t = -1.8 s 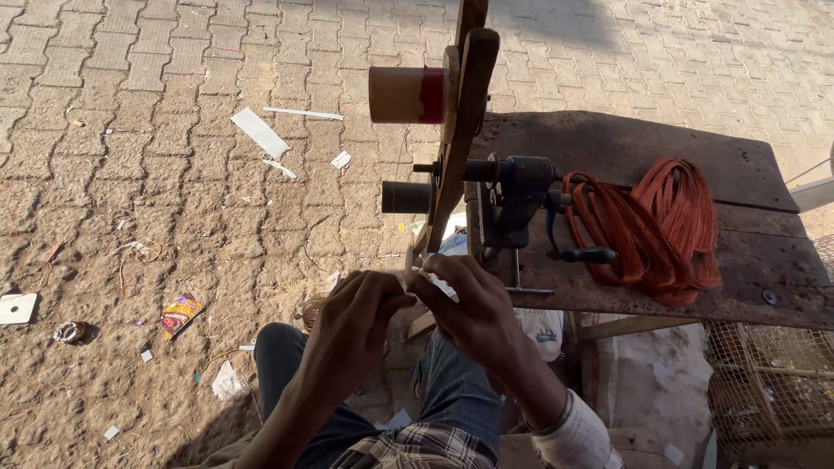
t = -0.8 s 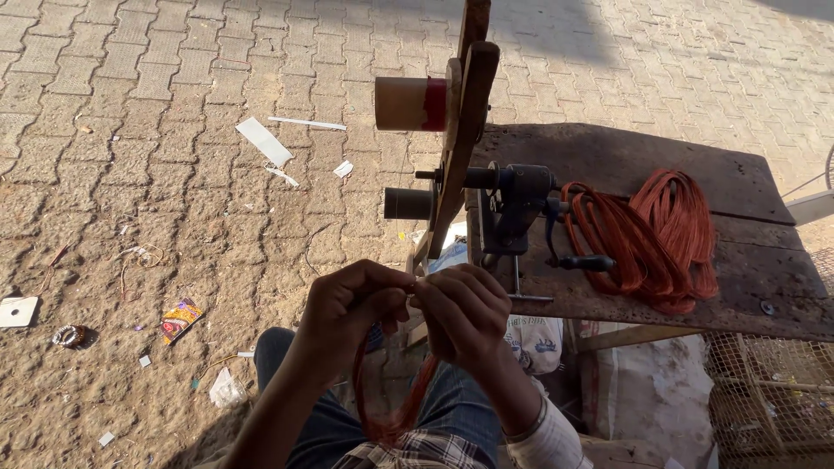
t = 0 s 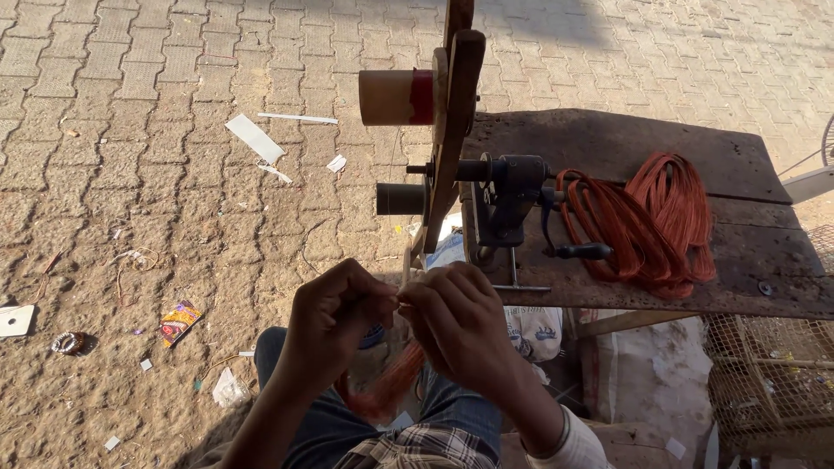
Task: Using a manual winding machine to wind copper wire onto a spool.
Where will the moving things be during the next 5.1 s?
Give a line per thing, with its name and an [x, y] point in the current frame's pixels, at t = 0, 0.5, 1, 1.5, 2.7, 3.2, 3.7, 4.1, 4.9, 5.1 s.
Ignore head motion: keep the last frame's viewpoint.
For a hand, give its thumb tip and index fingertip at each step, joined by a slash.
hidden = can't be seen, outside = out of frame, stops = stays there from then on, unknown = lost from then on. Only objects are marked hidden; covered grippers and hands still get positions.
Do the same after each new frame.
tied copper wire coil: [388, 378] [387, 297] [666, 159] [579, 176] stops
wooden winding arm with two spools: [443, 138] [443, 138] [443, 138] [443, 138] [426, 166] [456, 154] [474, 184] [459, 162] [449, 186] [456, 190]
black metal crank handle: [582, 251] [582, 251] [582, 251] [582, 251] [608, 210] [618, 142] [582, 153] [572, 201] [582, 231] [585, 240]
left hand: [386, 299]/[388, 299] [304, 269]/[293, 213] [374, 271]/[373, 228] [404, 192]/[394, 170] [403, 337]/[402, 375] [442, 380]/[418, 412] [448, 392]/[426, 420] [449, 389]/[424, 419] [442, 373]/[421, 401] [446, 375]/[427, 400]
right hand: [401, 307]/[406, 294] [451, 345]/[445, 347] [726, 239]/[696, 231] [528, 244]/[538, 215] [573, 188]/[575, 179] [623, 114]/[616, 106] [554, 167]/[560, 131] [537, 198]/[542, 197] [545, 221]/[554, 226] [547, 226]/[556, 234]

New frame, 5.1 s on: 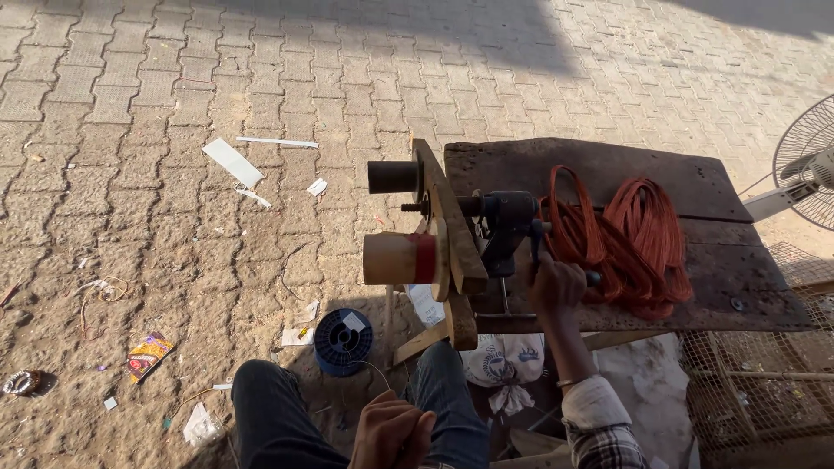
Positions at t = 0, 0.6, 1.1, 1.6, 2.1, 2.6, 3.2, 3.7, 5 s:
wooden winding arm with two spools: [440, 228] [369, 184] [357, 196] [410, 230] [480, 214] [343, 175] [442, 185] [474, 221] [337, 171]
black metal crank handle: [568, 275] [527, 275] [517, 270] [546, 278] [580, 284] [499, 247] [555, 261] [563, 265] [509, 239]
thin copper wire strand: [380, 373] [387, 364] [353, 398] [369, 370] [362, 368] [375, 362] [383, 375] [379, 360] [359, 361]
left hand: [430, 415]/[410, 442] [429, 406]/[405, 437] [418, 409]/[395, 447] [405, 406]/[386, 439] [391, 409]/[366, 439] [408, 395]/[398, 430] [412, 404]/[401, 441] [404, 389]/[395, 424] [380, 381]/[374, 422]
right hand: [531, 255]/[539, 262] [487, 258]/[496, 271] [476, 253]/[485, 256] [501, 263]/[516, 271] [551, 271]/[555, 276] [459, 227]/[470, 240] [518, 253]/[534, 269] [532, 258]/[541, 272] [470, 221]/[479, 225]

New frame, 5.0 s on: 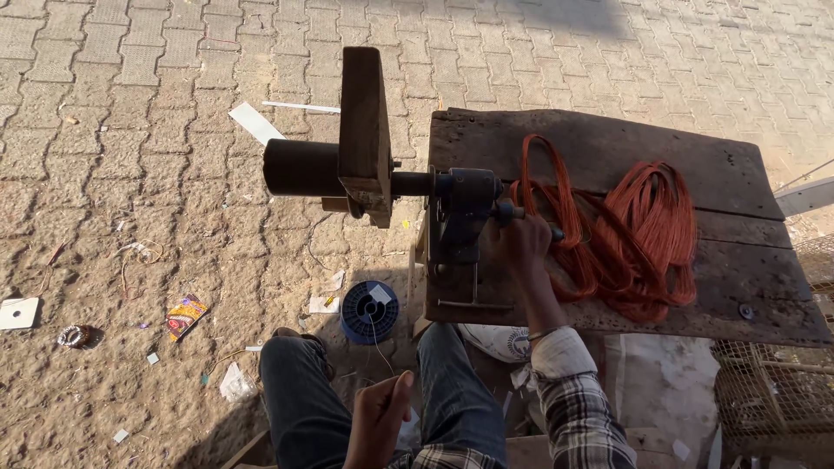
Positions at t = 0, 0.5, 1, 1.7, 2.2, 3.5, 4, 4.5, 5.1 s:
tied copper wire coil: [550, 191] [550, 191] [571, 171] [617, 294] stops
pile of copper wire coils: [632, 242] [632, 242] [627, 233] [666, 310] stops
wooden winding arm with two spools: [358, 163] [317, 147] [317, 147] [317, 147] [387, 164] [441, 236] [446, 187] stops
black metal crank handle: [534, 232] [514, 230] [514, 230] [508, 243] [540, 257] hidden [566, 281] stops
thin copper wire strand: [383, 356] [373, 349] [377, 351] [372, 361] [358, 378] [387, 369] [410, 427] [306, 333] hidden
left hand: [404, 376]/[398, 415] [394, 369]/[391, 406] [397, 373]/[393, 411] [393, 384]/[386, 424] [379, 396]/[377, 436] [416, 393]/[421, 417] [420, 390]/[418, 399] [293, 277]/[321, 281] [329, 357]/[350, 360]
right hand: [494, 214]/[503, 217] [512, 255]/[529, 235] [559, 220]/[566, 210] [476, 230]/[479, 228] [510, 237]/[511, 244] [466, 181]/[512, 97] [426, 277]/[436, 244] [507, 214]/[492, 187] [482, 83]/[490, 82]

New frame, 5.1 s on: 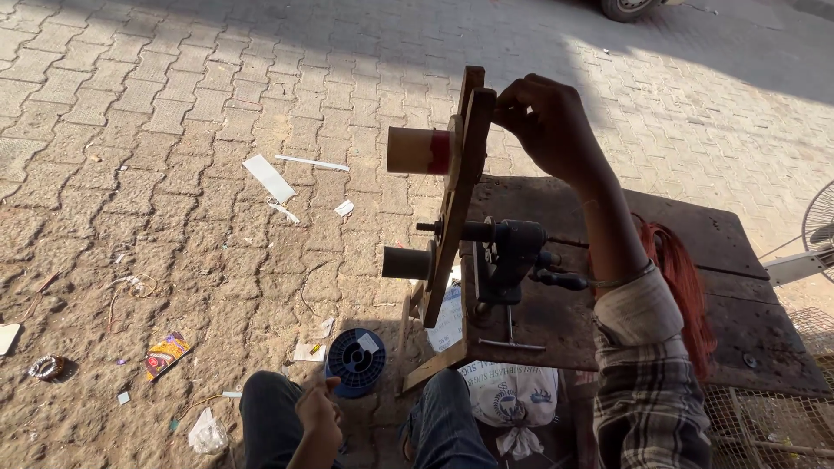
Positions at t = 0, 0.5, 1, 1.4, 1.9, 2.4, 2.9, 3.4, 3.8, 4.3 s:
wooden winding arm with two spools: [456, 195] [456, 195] [456, 195] [456, 195] [456, 195] [445, 196] [444, 240] [450, 214] [454, 241] [472, 245]
black metal crank handle: [562, 280] hidden hidden hidden hidden [554, 290] [566, 296] [588, 314] [609, 300] [638, 251]
thin copper wire strand: hidden hidden hidden hidden hidden hidden [411, 311] [415, 283] [418, 221] [422, 211]
left hand: [316, 376]/[337, 382] [353, 416]/[368, 427] [373, 455]/[368, 465] [371, 450]/[369, 460] [376, 421]/[364, 394] [429, 267]/[423, 250] [400, 348]/[413, 371] [402, 371]/[413, 400] [405, 386]/[414, 412] [409, 393]/[418, 421]
right hand: [490, 111]/[496, 112] [494, 159]/[485, 155] [485, 159]/[482, 162] [478, 163]/[480, 166] [570, 230]/[568, 233] [531, 270]/[525, 280] [537, 266]/[531, 284] [548, 268]/[547, 305] [563, 274]/[568, 277] [631, 204]/[623, 229]

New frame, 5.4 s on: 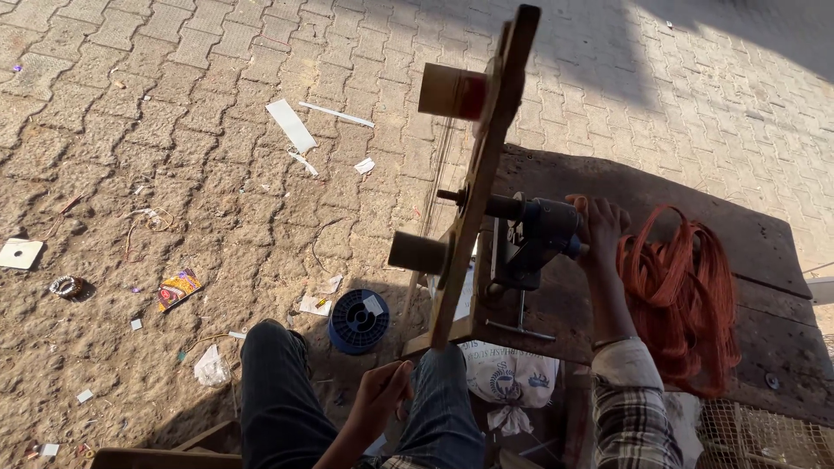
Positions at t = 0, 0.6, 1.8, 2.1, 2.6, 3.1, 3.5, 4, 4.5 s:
wooden winding arm with two spools: [476, 189] [475, 186] [479, 191] [479, 225] [479, 185] [477, 184] [466, 230] [478, 187] [495, 196]
black metal crank handle: [599, 219] [586, 290] [667, 196] [639, 182] [586, 230] [598, 321] [649, 296] [676, 190] [604, 205]
thin copper wire strand: [437, 182] [434, 193] [439, 197] [445, 200] [438, 180] [430, 202] [429, 194] [437, 196] [456, 192]
right hand: [573, 206]/[571, 199] [569, 267]/[565, 289] [647, 147]/[647, 173] [630, 146]/[621, 166] [567, 220]/[580, 210] [584, 287]/[584, 276] [646, 251]/[649, 243] [681, 147]/[673, 146] [602, 171]/[600, 174]

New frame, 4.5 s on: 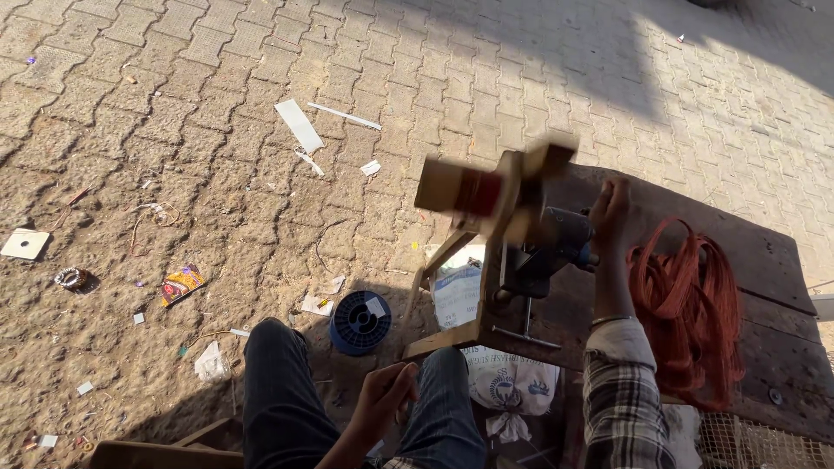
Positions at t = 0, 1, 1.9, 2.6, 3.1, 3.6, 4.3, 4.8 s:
wooden winding arm with two spools: [502, 202] [481, 175] [512, 198] [479, 209] [478, 229] [481, 227] [495, 182] [479, 202]
black metal crank handle: [610, 215] [641, 313] [624, 200] [591, 319] [663, 289] [662, 197] [581, 282] [629, 327]
thin copper wire strand: [464, 195] [441, 174] [469, 194] [442, 189] [439, 202] [445, 202] [447, 187] [441, 203]
right hand: [609, 181]/[607, 184] [639, 270]/[640, 257] [624, 168]/[622, 168] [579, 283]/[577, 278] [678, 239]/[673, 227] [669, 150]/[660, 148] [578, 263]/[579, 274] [619, 283]/[618, 278]

